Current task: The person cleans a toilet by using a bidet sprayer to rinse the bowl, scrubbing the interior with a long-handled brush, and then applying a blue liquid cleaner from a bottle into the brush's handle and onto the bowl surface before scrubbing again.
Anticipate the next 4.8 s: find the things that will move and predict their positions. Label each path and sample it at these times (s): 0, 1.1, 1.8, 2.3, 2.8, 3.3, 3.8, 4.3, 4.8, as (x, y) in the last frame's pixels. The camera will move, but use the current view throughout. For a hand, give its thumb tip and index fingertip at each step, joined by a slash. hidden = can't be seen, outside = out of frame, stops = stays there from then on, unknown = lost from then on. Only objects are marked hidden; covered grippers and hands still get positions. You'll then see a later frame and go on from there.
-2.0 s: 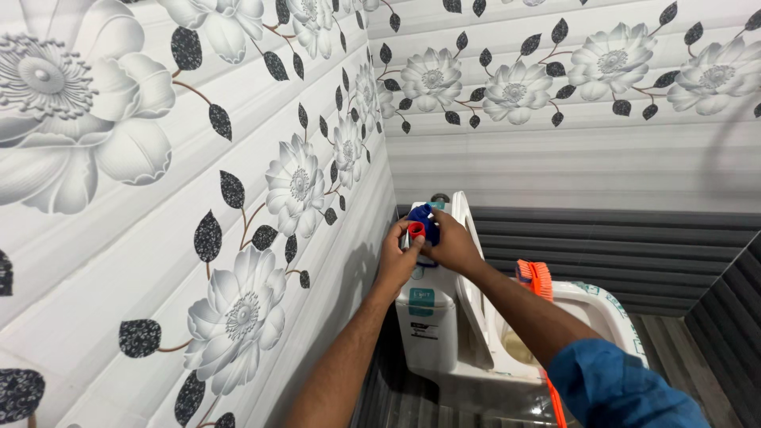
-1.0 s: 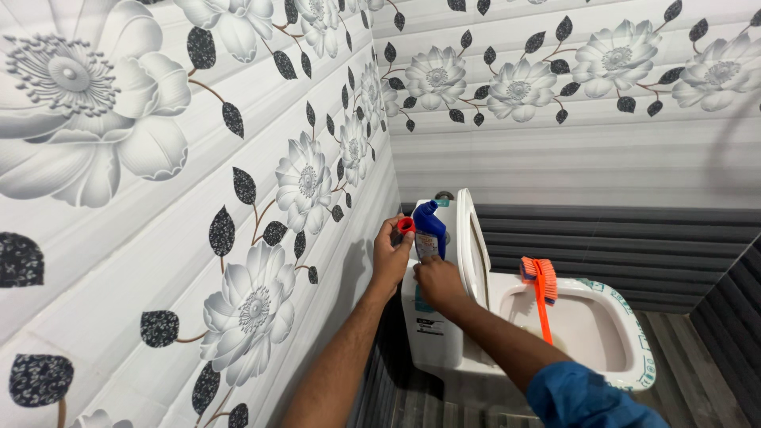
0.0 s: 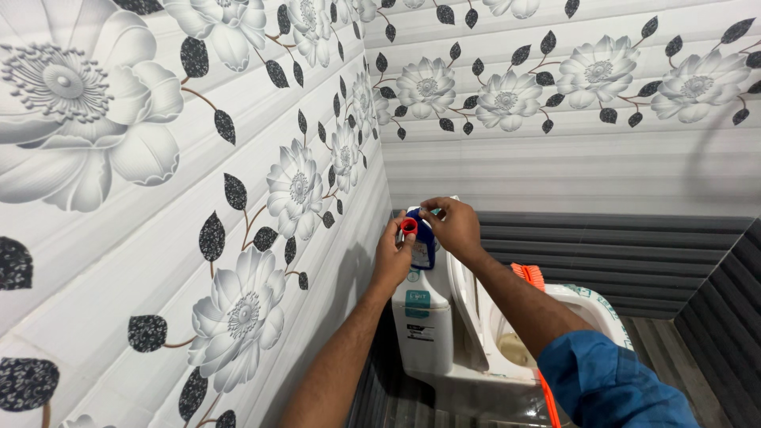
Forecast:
red bottle cap: (408, 226) (417, 231) (418, 229) (408, 227) (459, 228) (535, 255) (530, 277) stops
orange long-handled toilet brush: (543, 378) (543, 378) (543, 378) (543, 378) (543, 378) (543, 378) (588, 338) (589, 336) (636, 322)
left hand: (413, 234)/(409, 216) (419, 241)/(417, 223) (419, 240)/(418, 222) (415, 236)/(410, 221) (470, 235)/(455, 223) (545, 264)/(536, 253) (539, 285)/(530, 274) (530, 290)/(522, 279) (534, 290)/(527, 280)
right hand: (423, 214)/(427, 208) (419, 209)/(425, 211) (420, 209)/(429, 214) (436, 214)/(441, 213) (540, 271)/(544, 271) (540, 330)/(547, 324) (536, 359)/(551, 341) (543, 366)/(543, 354) (549, 324)/(560, 335)

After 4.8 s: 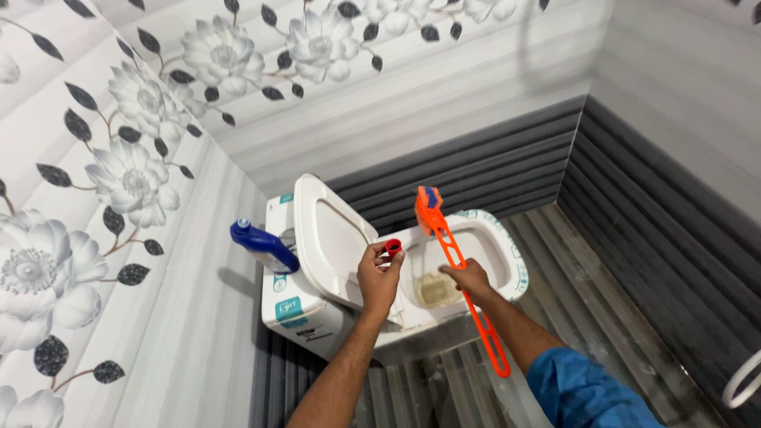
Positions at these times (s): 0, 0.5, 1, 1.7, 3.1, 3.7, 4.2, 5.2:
red bottle cap: (392, 247) (413, 232) (396, 210) (400, 198) (408, 204) (395, 190) (386, 189) (393, 199)
orange long-handled toilet brush: (461, 282) (479, 292) (469, 291) (472, 307) (467, 315) stops
left hand: (402, 255)/(393, 246) (422, 242)/(409, 230) (405, 218)/(395, 208) (408, 207)/(397, 192) (414, 216)/(407, 192) (403, 199)/(393, 179) (394, 197)/(383, 180) (400, 207)/(390, 189)
right hand: (445, 268)/(459, 274) (468, 262)/(461, 274) (466, 255)/(449, 245) (465, 254)/(437, 271) (455, 266)/(429, 281) (457, 277)/(431, 291) stops

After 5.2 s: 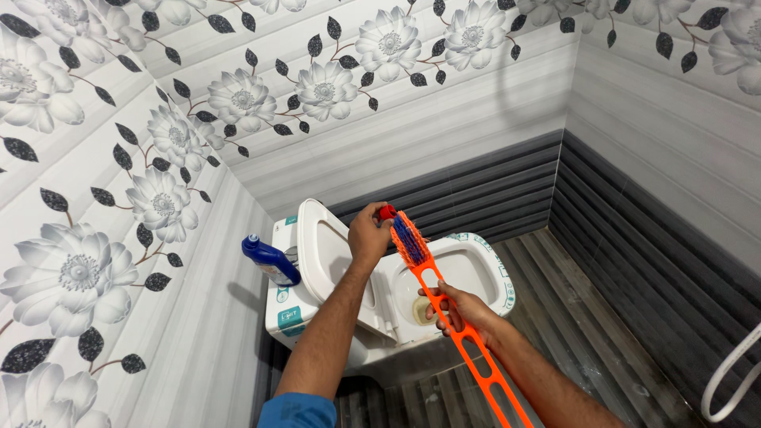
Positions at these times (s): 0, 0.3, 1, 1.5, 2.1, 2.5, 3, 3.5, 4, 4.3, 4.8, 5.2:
red bottle cap: (386, 213) (391, 212) (406, 220) (430, 221) (443, 220) (451, 210) (453, 200) (456, 195) (458, 194) (461, 189) (457, 185) (445, 191)
orange long-handled toilet brush: (451, 313) (454, 312) (493, 313) (507, 312) (515, 299) (517, 293) (522, 292) (523, 296) stops
left hand: (393, 220)/(384, 204) (398, 219)/(390, 209) (413, 227)/(404, 219) (436, 227)/(428, 219) (448, 228)/(441, 218) (456, 218)/(450, 205) (457, 208)/(451, 195) (459, 203)/(455, 189) (461, 202)/(458, 188) (464, 197)/(459, 183) (461, 190)/(452, 182) (452, 193)/(442, 188)
right hand: (444, 280)/(420, 295) (447, 281)/(422, 295) (480, 271)/(469, 283) (497, 270)/(483, 281) (510, 259)/(497, 269) (514, 257)/(501, 266) (522, 252)/(507, 262) (522, 257)/(507, 265) (529, 258)/(516, 268) (531, 262)/(518, 271) (528, 262)/(515, 273) (526, 267)/(512, 276)

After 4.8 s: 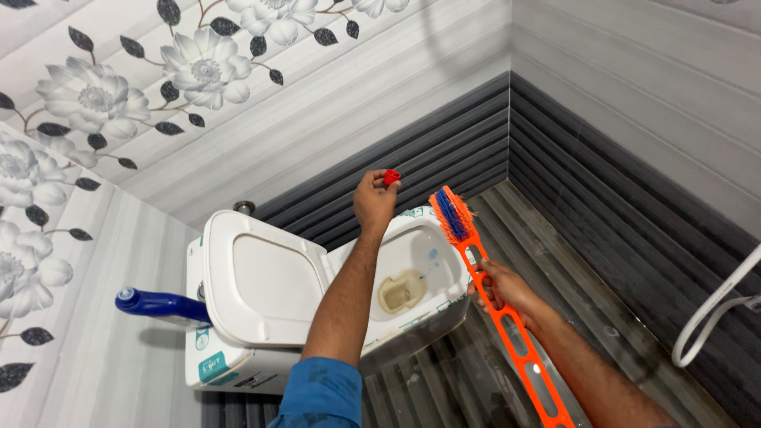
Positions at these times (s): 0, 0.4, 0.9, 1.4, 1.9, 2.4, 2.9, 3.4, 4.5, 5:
red bottle cap: (391, 177) (381, 186) (363, 195) (368, 194) (381, 188) (383, 184) (372, 195) (353, 216) (322, 242) (318, 248)
orange long-handled toilet brush: (492, 302) (490, 304) (482, 308) (484, 305) (490, 304) (492, 299) (489, 301) (475, 309) (466, 322) (425, 318)
left hand: (398, 182)/(386, 174) (388, 187)/(377, 183) (369, 200)/(360, 191) (375, 200)/(365, 187) (388, 195)/(379, 181) (389, 190)/(379, 178) (379, 200)/(369, 191) (359, 221)/(350, 212) (324, 246)/(319, 237) (318, 252)/(315, 243)
right hand: (485, 260)/(473, 274) (483, 266)/(471, 276) (475, 273)/(463, 283) (476, 272)/(465, 282) (484, 272)/(472, 284) (489, 275)/(478, 284) (482, 280)/(473, 289) (468, 287)/(459, 298) (456, 298)/(450, 309) (416, 291)/(406, 303)

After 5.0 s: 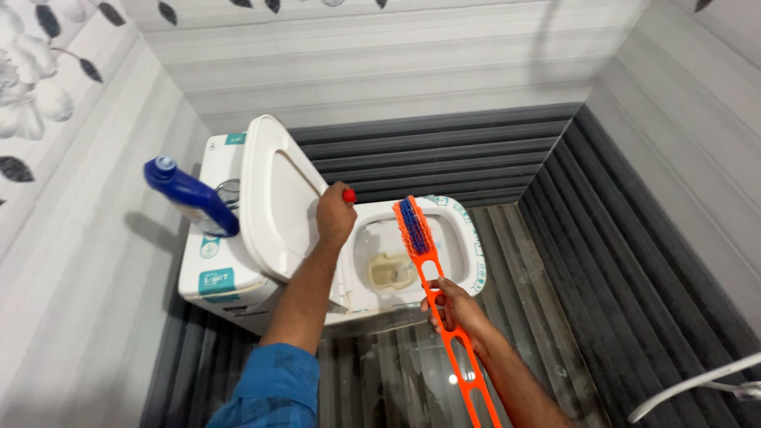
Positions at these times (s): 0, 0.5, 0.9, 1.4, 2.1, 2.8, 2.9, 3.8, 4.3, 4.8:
red bottle cap: (348, 196) (346, 198) (346, 192) (361, 186) (439, 209) (447, 219) (451, 221) (471, 214) (453, 197) (445, 200)
orange long-handled toilet brush: (442, 309) (424, 310) (434, 310) (449, 316) (493, 321) (490, 322) (485, 322) (473, 323) stops
left hand: (347, 200)/(348, 190) (343, 205)/(344, 193) (347, 197)/(344, 188) (366, 190)/(359, 180) (440, 217)/(441, 200) (445, 229)/(451, 213) (448, 230)/(456, 213) (477, 219)/(469, 211) (456, 207)/(461, 190) (457, 207)/(454, 194)
right hand: (445, 280)/(426, 287) (424, 286)/(408, 294) (436, 292)/(419, 304) (458, 307)/(440, 315) (500, 300)/(479, 304) (499, 298)/(480, 302) (491, 298)/(472, 302) (482, 296)/(460, 300) stops

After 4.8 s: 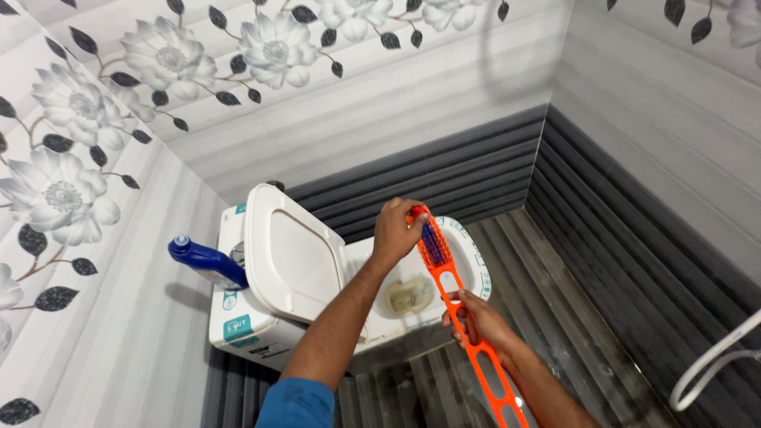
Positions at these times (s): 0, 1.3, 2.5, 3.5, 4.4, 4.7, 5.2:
red bottle cap: (415, 213) (224, 306) (234, 303) stops
orange long-handled toilet brush: (464, 317) (425, 336) (434, 331) (435, 321) (432, 323) (422, 325) (403, 307)
left hand: (425, 216)/(421, 206) (227, 316)/(208, 308) (229, 315)/(217, 304) (315, 314)/(300, 310) (321, 298)/(309, 286) stops
right hand: (463, 289)/(445, 299) (423, 315)/(410, 326) (437, 315)/(423, 329) (434, 310)/(424, 314) (431, 295)/(425, 303) (431, 289)/(431, 285) (415, 273)/(429, 266)

